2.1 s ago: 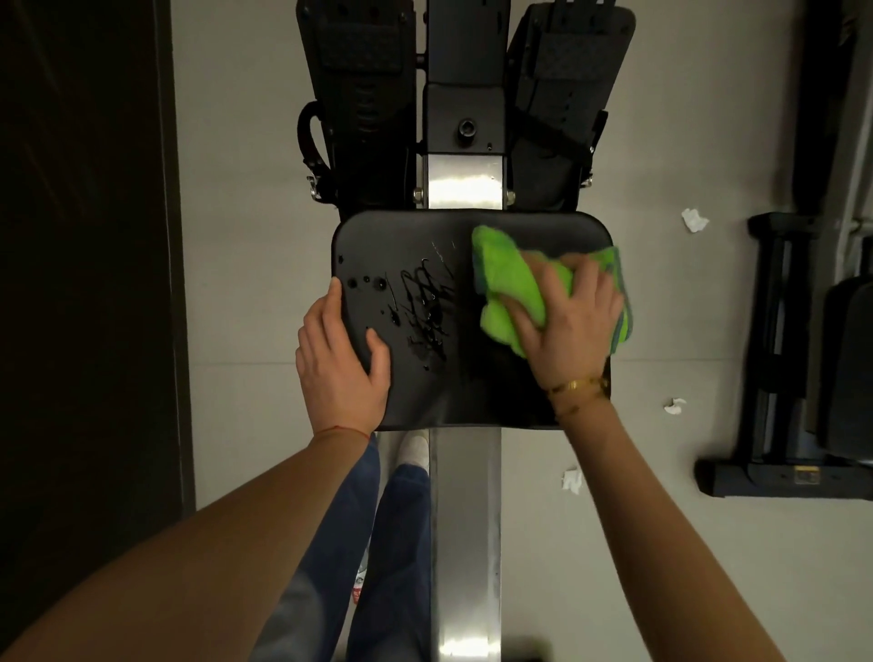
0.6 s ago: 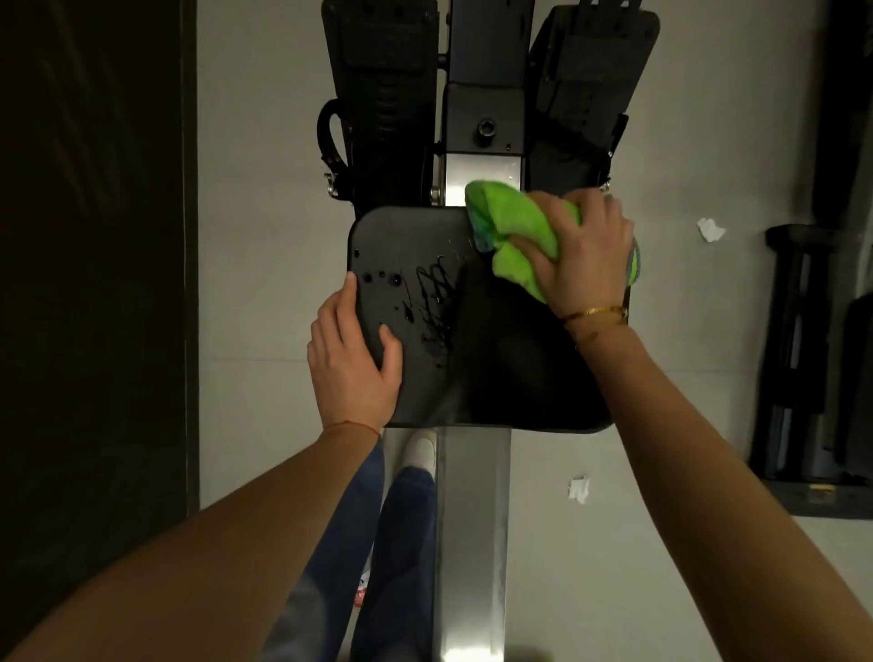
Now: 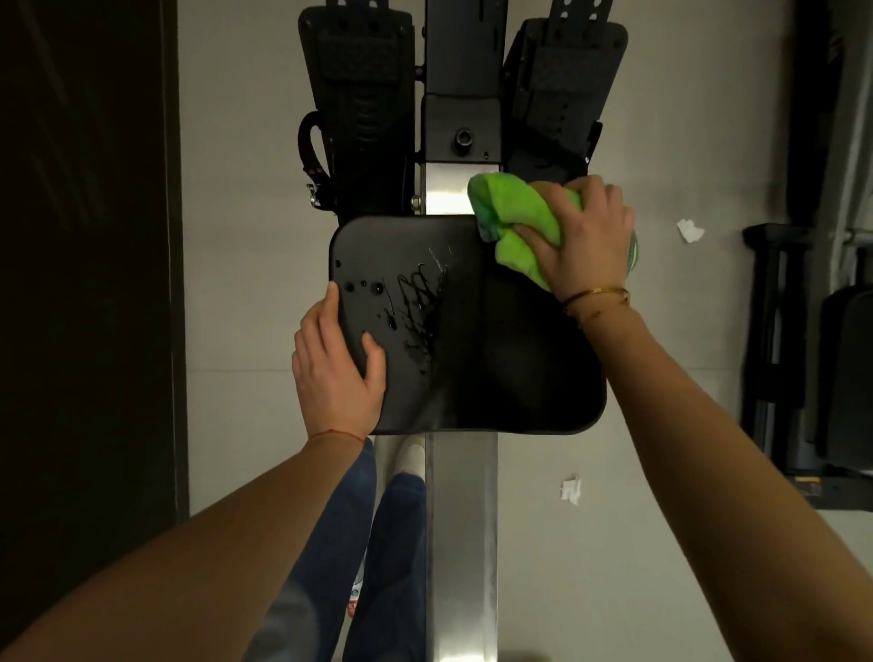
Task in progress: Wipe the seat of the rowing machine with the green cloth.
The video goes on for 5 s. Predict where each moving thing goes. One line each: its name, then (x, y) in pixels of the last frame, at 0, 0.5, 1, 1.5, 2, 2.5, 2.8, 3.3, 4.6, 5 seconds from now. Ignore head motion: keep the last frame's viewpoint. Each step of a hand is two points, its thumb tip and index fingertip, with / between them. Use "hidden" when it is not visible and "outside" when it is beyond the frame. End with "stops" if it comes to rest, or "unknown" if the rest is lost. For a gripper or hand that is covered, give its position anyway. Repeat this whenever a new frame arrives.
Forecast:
green cloth: (535, 229) (466, 277) (434, 260) (419, 275) (368, 255) (384, 319) (395, 398) (389, 406) (472, 317) (516, 275)
left hand: (365, 334)/(329, 287) (363, 335)/(327, 287) (358, 335)/(327, 288) (359, 334)/(328, 285) (336, 341)/(327, 308) (318, 347)/(324, 315) (322, 346)/(327, 311) (341, 357)/(325, 309) (349, 344)/(330, 312) (350, 344)/(331, 313)
right hand: (519, 216)/(540, 184) (439, 274)/(456, 237) (410, 258)/(425, 222) (392, 277)/(407, 243) (341, 254)/(356, 216) (361, 324)/(376, 286) (374, 413)/(391, 368) (366, 416)/(384, 373) (458, 325)/(480, 284) (505, 279)/(525, 239)

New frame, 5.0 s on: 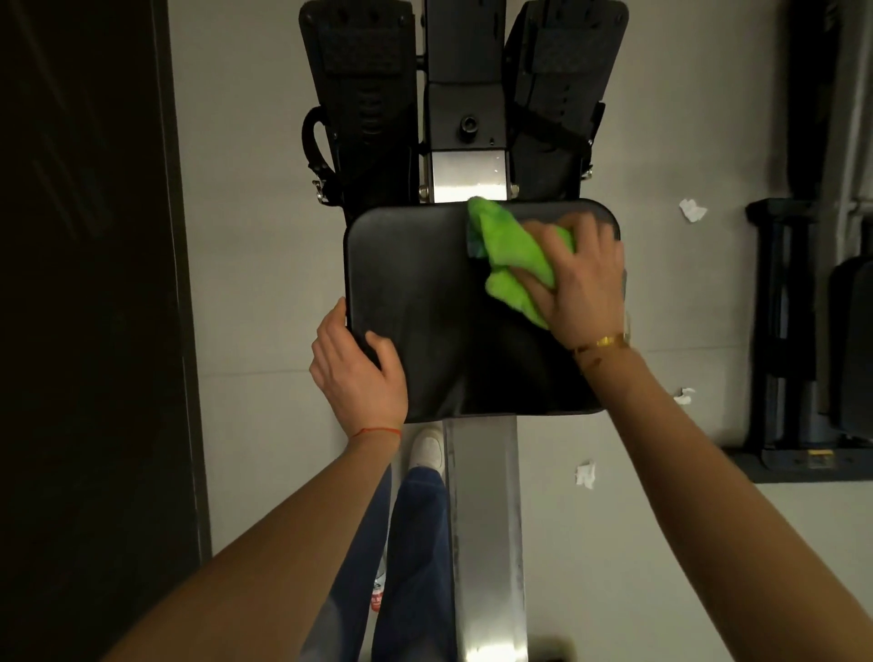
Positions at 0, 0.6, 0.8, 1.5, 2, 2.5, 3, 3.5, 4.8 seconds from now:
green cloth: (529, 259) (562, 291) (557, 314) (490, 203) (506, 233) (550, 237) (521, 271) (485, 259) (549, 369)
right hand: (519, 263)/(536, 223) (545, 300)/(564, 259) (549, 315)/(562, 276) (472, 199)/(500, 173) (495, 233)/(514, 194) (544, 230)/(565, 196) (512, 268)/(533, 232) (471, 259)/(492, 224) (530, 382)/(541, 337)

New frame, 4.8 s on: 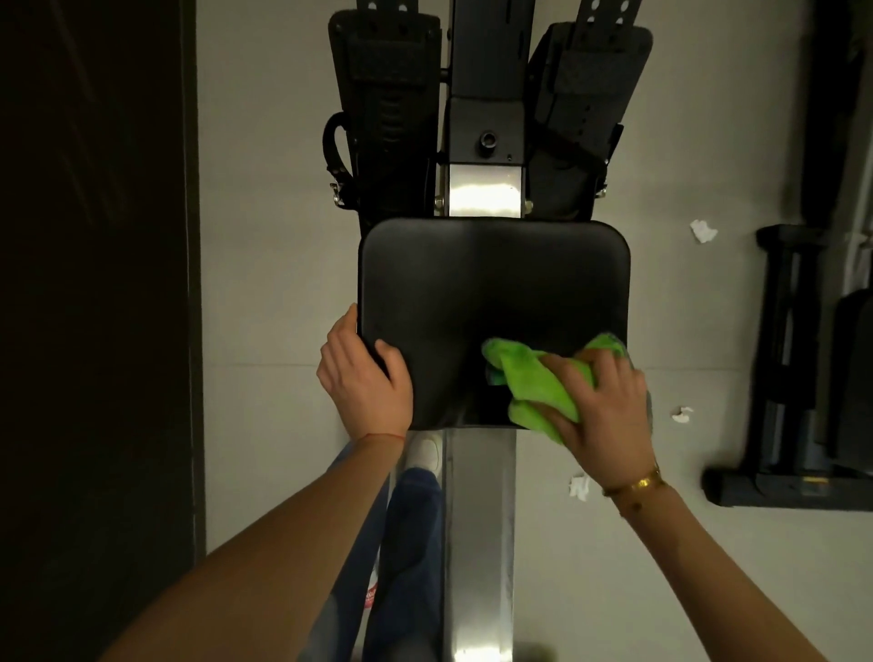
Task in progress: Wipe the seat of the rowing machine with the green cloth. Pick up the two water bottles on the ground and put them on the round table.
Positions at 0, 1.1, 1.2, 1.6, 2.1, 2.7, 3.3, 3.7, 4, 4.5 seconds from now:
green cloth: (552, 386) (492, 381) (500, 401) (558, 520) outside outside outside outside outside outside
left hand: (379, 342)/(356, 311) (377, 348)/(357, 314) (376, 347)/(357, 313) (388, 424)/(386, 389) (287, 529)/(295, 518) (269, 596)/(240, 614) outside outside outside outside
right hand: (533, 397)/(547, 354) (474, 401)/(494, 362) (483, 426)/(500, 387) (561, 551)/(594, 529) outside outside outside outside outside outside

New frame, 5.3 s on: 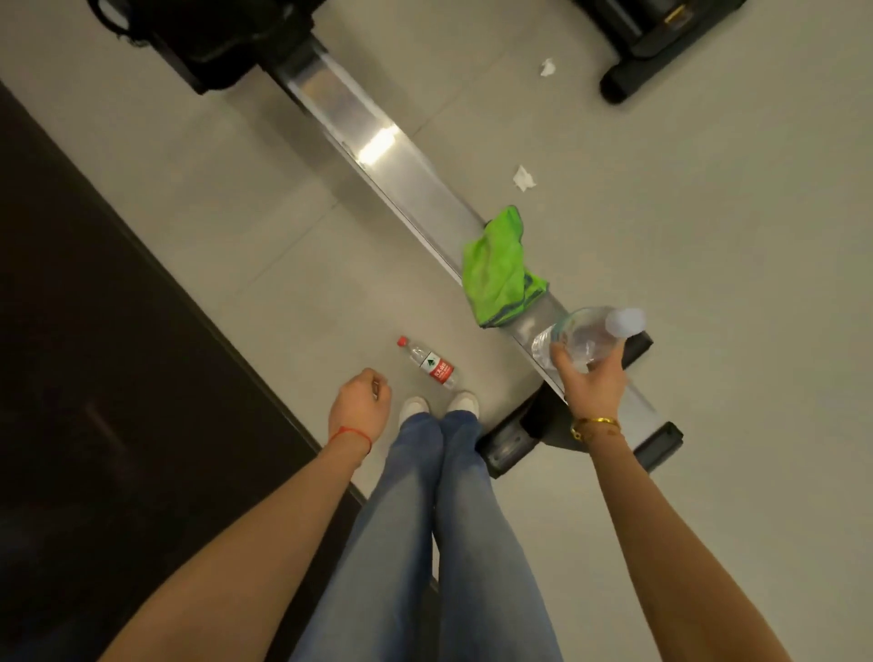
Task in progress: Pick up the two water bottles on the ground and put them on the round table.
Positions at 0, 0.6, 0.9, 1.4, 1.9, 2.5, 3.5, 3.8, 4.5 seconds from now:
water bottle with red cap and label: (430, 362) (430, 362) (430, 362) (409, 347) (303, 410) (342, 429) outside outside outside
clear water bottle with pale cap: (587, 337) (442, 350) (458, 342) (458, 337) (469, 416) outside outside outside outside
left hand: (381, 383)/(383, 383) (399, 376)/(391, 377) (429, 364)/(415, 370) (418, 344)/(398, 346) (323, 437)/(284, 405) (340, 489)/(332, 424) outside outside outside
right hand: (554, 340)/(592, 322) (430, 365)/(445, 348) (449, 351)/(461, 340) (447, 345)/(461, 336) (445, 431)/(474, 410) outside outside outside outside

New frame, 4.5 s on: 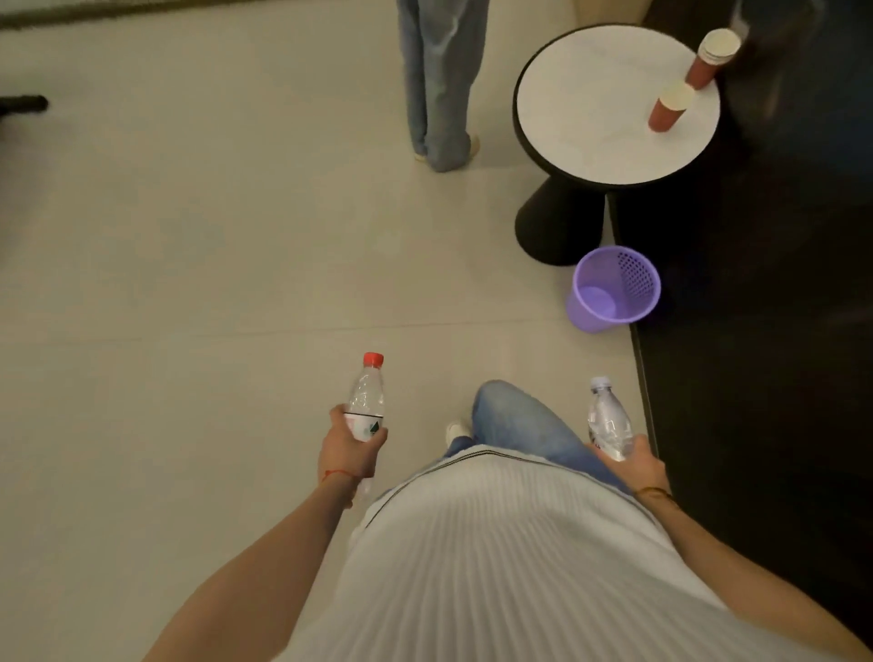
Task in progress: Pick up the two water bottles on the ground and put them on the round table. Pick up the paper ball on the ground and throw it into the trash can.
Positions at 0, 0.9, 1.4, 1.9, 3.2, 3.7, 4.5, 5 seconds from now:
water bottle with red cap and label: (364, 412) (563, 1) (643, 12) (640, 47) (616, 56) hidden hidden hidden
clear water bottle with pale cap: (610, 423) (656, 53) (661, 40) (654, 61) (628, 91) hidden hidden hidden
left hand: (385, 430)/(354, 412) (555, 55)/(546, 33) (627, 52)/(634, 40) (626, 84)/(638, 72) (504, 209)/(496, 210) (497, 340)/(487, 334) outside outside
right hand: (584, 447)/(620, 448) (618, 86)/(658, 93) (630, 64)/(659, 82) (627, 80)/(648, 102) (350, 298)/(349, 301) (300, 405)/(302, 404) (240, 526)/(249, 515) outside

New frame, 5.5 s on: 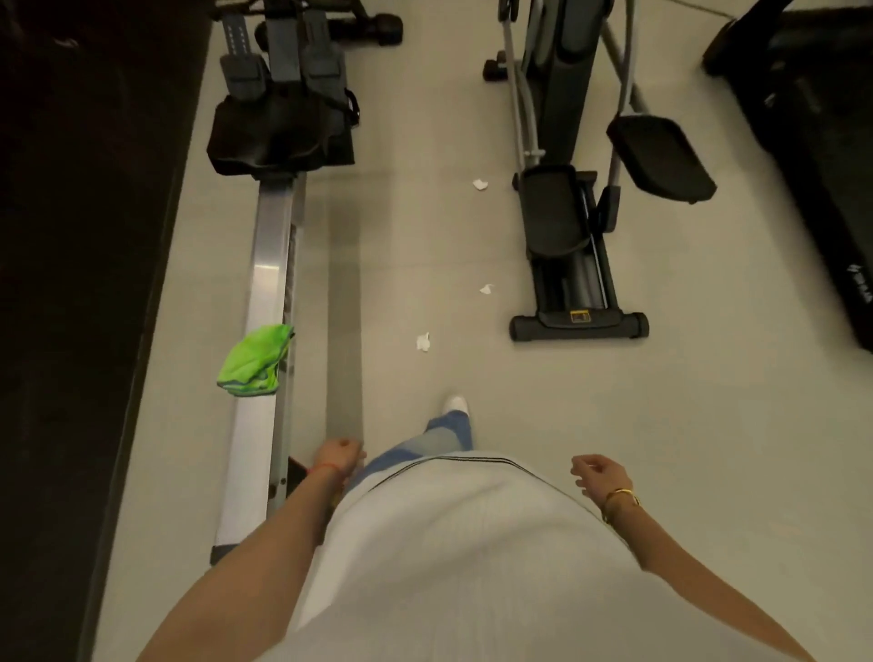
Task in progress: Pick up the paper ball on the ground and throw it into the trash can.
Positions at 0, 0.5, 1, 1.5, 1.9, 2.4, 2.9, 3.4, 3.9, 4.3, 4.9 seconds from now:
crumpled white paper ball: (423, 343) (423, 343) (423, 343) (423, 343) (426, 340) (406, 269) (406, 224) (366, 165) (375, 30) (401, 55) (418, 167)
left hand: (355, 446)/(363, 460) (400, 279)/(402, 288) (402, 262)/(400, 263) (420, 320)/(412, 318) (424, 341)/(422, 339) (409, 270)/(412, 273) (414, 219)/(416, 232) (373, 162)/(376, 175) (379, 24)/(377, 38) (401, 56)/(400, 57) (417, 168)/(418, 166)
right hand: (576, 467)/(573, 469) (612, 327)/(609, 338) (520, 207)/(519, 210) (476, 281)/(475, 275) (481, 290)/(477, 289) (505, 220)/(503, 223) (573, 179)/(577, 193) (525, 110)/(524, 117) (504, 22)/(503, 29) (480, 60)/(482, 66) (473, 185)/(480, 183)

